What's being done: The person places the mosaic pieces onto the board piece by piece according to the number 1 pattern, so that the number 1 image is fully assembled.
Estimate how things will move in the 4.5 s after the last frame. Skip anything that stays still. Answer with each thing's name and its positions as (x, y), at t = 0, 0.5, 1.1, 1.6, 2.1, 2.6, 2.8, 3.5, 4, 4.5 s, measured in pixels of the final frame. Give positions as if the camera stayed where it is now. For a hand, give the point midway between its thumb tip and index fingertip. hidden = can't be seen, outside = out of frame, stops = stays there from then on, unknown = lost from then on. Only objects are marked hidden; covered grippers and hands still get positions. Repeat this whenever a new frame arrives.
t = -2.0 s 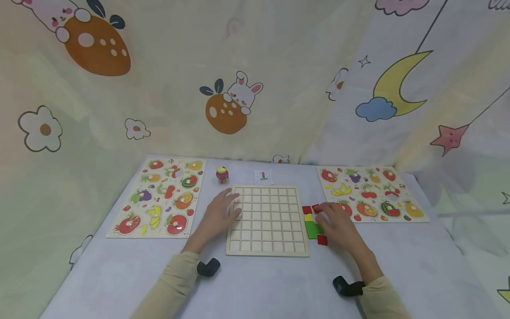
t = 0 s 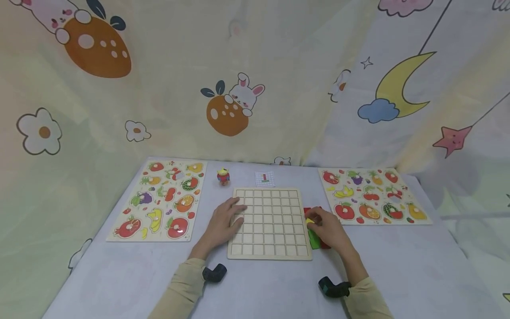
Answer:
yellow square mosaic tile: (309, 222) (305, 218) (283, 207) (261, 201) stops
right hand: (309, 222) (308, 215) (286, 204) (264, 198) (259, 201) (282, 206) (301, 218) (320, 240) (324, 240) (322, 232)

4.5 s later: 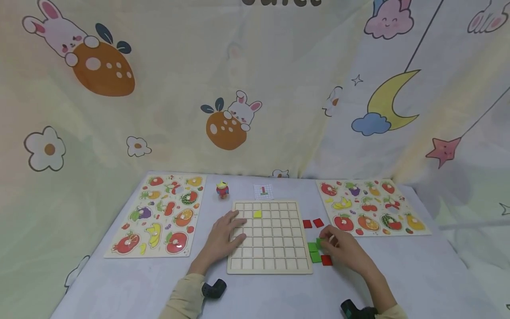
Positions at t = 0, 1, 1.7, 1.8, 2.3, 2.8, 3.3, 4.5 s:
red square mosaic tile: (326, 260) (326, 260) (326, 260) (326, 260) (326, 260) (326, 260) (320, 254) (265, 214)
green square mosaic tile: (320, 243) (286, 223) (273, 216) (275, 216) (317, 234) (323, 245) stops
right hand: (322, 243) (290, 221) (276, 214) (278, 215) (320, 233) (326, 256) (320, 254) (268, 214)

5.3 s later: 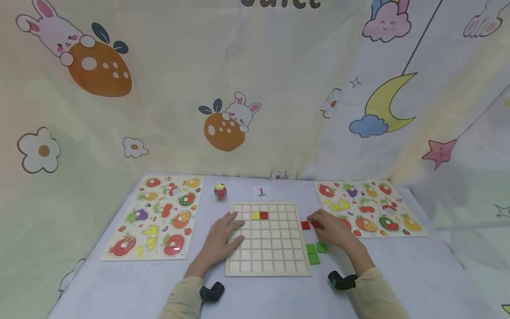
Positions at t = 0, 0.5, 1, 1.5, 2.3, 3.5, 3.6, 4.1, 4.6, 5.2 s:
red square mosaic tile: (316, 224) (301, 213) (265, 220) stops
red square mosaic tile: (305, 225) (305, 225) (305, 225) (305, 225) (306, 225) (265, 232) stops
right hand: (313, 226) (298, 216) (264, 223) (265, 219) (309, 227) (268, 235) (268, 235) (289, 237) (321, 246) (321, 251)

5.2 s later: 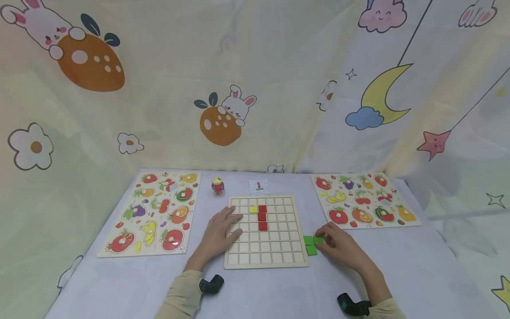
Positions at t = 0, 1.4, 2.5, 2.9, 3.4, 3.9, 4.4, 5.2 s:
green square mosaic tile: (318, 240) (254, 236) stops
right hand: (318, 243) (252, 239) (255, 239) (256, 240) (255, 240) (256, 239) (290, 234) (312, 240)

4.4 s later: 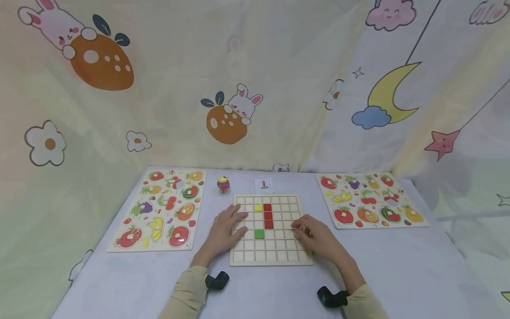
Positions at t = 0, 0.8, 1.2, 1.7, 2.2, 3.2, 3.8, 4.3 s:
green square mosaic tile: (313, 239) (314, 239) (299, 237) (276, 236) (269, 234) stops
green square mosaic tile: (316, 249) (316, 249) (316, 249) (316, 249) (316, 249) (316, 249) (317, 249) (309, 241)
right hand: (295, 232) (317, 239) (303, 236) (280, 235) (272, 232) (306, 238) (318, 250) (310, 240)

